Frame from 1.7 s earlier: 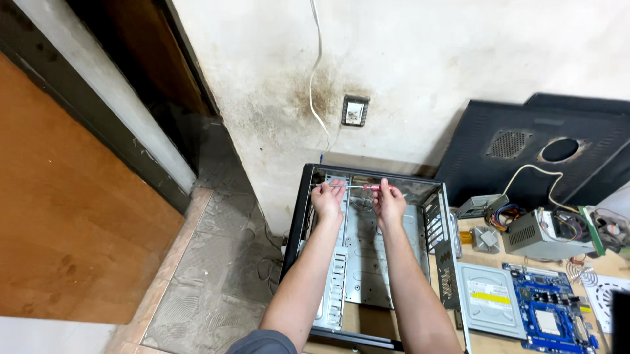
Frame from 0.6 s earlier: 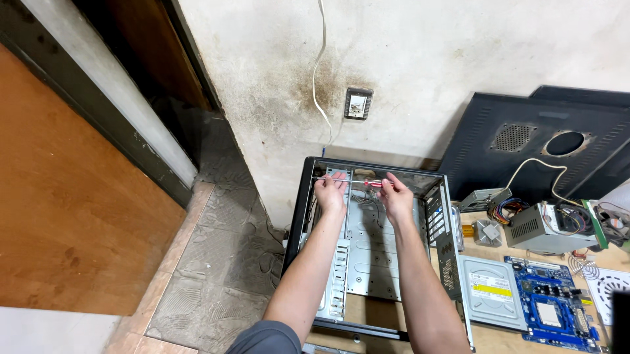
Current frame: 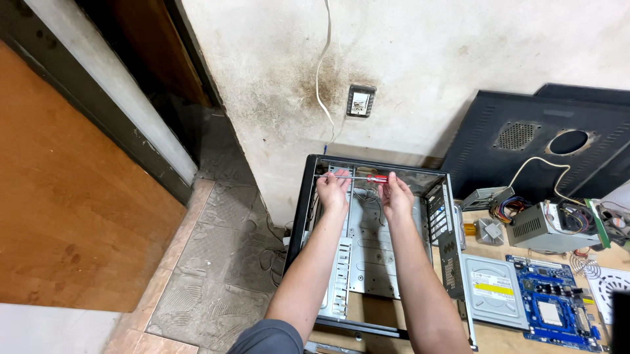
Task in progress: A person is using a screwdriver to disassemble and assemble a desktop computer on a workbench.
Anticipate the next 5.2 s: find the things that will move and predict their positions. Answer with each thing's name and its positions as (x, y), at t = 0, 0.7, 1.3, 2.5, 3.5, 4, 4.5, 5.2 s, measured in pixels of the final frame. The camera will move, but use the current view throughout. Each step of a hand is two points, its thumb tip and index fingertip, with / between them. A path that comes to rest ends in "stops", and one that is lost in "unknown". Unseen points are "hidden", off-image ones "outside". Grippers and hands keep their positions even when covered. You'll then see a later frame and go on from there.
left hand: (328, 173)/(329, 171) (331, 174)/(331, 172) (349, 181)/(342, 180) (308, 187)/(294, 175) stops
right hand: (392, 172)/(392, 175) (392, 174)/(398, 174) (386, 171)/(388, 180) (379, 170)/(375, 184) (372, 179)/(371, 180) (369, 184)/(372, 176) (373, 171)/(377, 170) (373, 179)/(374, 175)

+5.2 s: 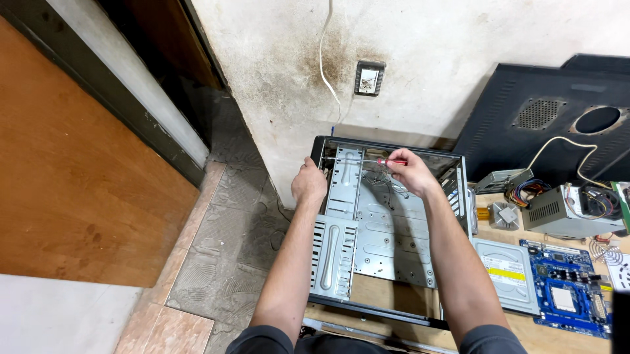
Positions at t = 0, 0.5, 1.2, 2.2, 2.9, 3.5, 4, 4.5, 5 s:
red-handled screwdriver: (366, 161) (367, 167) (365, 165) (367, 159) (372, 162) (406, 165) (413, 216) (421, 284) (526, 349)
left hand: (319, 172)/(307, 161) (320, 171)/(308, 161) (321, 172)/(308, 163) (323, 162)/(322, 150) (321, 162)/(324, 160) (358, 161)/(362, 153) (396, 213)/(396, 206) (414, 303)/(417, 297) outside
right hand: (387, 162)/(388, 158) (390, 154)/(387, 164) (392, 158)/(388, 162) (389, 154)/(388, 152) (394, 156)/(394, 155) (438, 166)/(439, 167) (425, 244)/(423, 231) (426, 317)/(426, 311) outside

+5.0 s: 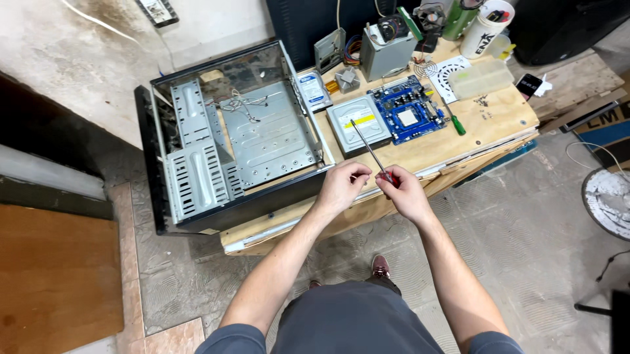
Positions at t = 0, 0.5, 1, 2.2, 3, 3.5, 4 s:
red-handled screwdriver: (373, 154) (430, 153) (419, 149) (265, 223) (350, 143) (345, 142) (351, 127)
open black computer case: (234, 138) (234, 138) (234, 138) (234, 138) (246, 137) (245, 144) (245, 154)
left hand: (367, 175)/(371, 170) (379, 161)/(381, 157) (377, 163)/(376, 160) (242, 230)/(239, 225) (209, 229)/(175, 221) (196, 231)/(161, 225) (161, 235)/(113, 220)
right hand: (378, 182)/(377, 178) (437, 177)/(435, 174) (431, 172)/(426, 168) (283, 241)/(288, 236) (343, 170)/(344, 167) (343, 170)/(343, 173) (342, 159)/(344, 152)

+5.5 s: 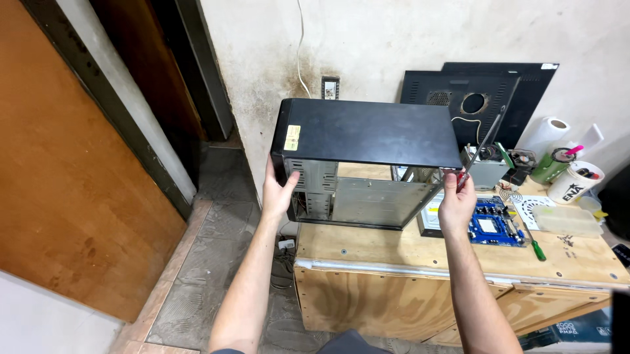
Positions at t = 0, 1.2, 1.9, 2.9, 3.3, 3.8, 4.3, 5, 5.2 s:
red-handled screwdriver: (483, 144) (438, 174) (426, 184) (414, 184) (410, 179) (405, 169) (355, 141) (339, 135) (336, 137)
open black computer case: (366, 162) (366, 155) (361, 158) (356, 176) (356, 183) (356, 183) (356, 191) stops
left hand: (297, 167)/(266, 144) (303, 175)/(287, 170) (296, 192)/(286, 194) (298, 191)/(286, 199) (299, 191)/(287, 199) (303, 190)/(287, 184) (307, 172)/(292, 170) (311, 147)/(293, 149) (308, 145)/(290, 144)
right hand: (452, 174)/(457, 163) (419, 199)/(418, 200) (413, 205)/(413, 213) (413, 198)/(417, 203) (410, 196)/(416, 197) (408, 187)/(415, 185) (365, 152)/(365, 146) (357, 126)/(359, 130) (354, 126)/(355, 131)

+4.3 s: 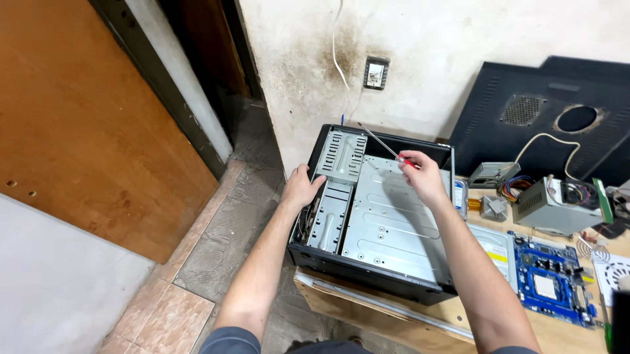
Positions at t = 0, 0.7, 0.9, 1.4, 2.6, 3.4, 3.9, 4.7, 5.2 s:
red-handled screwdriver: (389, 148) (375, 131) (370, 132) stops
left hand: (323, 176)/(308, 168) (335, 142)/(316, 140) (333, 139)/(314, 133) (327, 138)/(314, 133) unknown
right hand: (397, 166)/(400, 156) (399, 123)/(400, 128) (395, 122)/(396, 128) (390, 125)/(390, 131) (391, 126)/(387, 135) (387, 131)/(386, 139) (382, 134)/(390, 126) (386, 132)/(386, 137) (380, 138)/(386, 128)

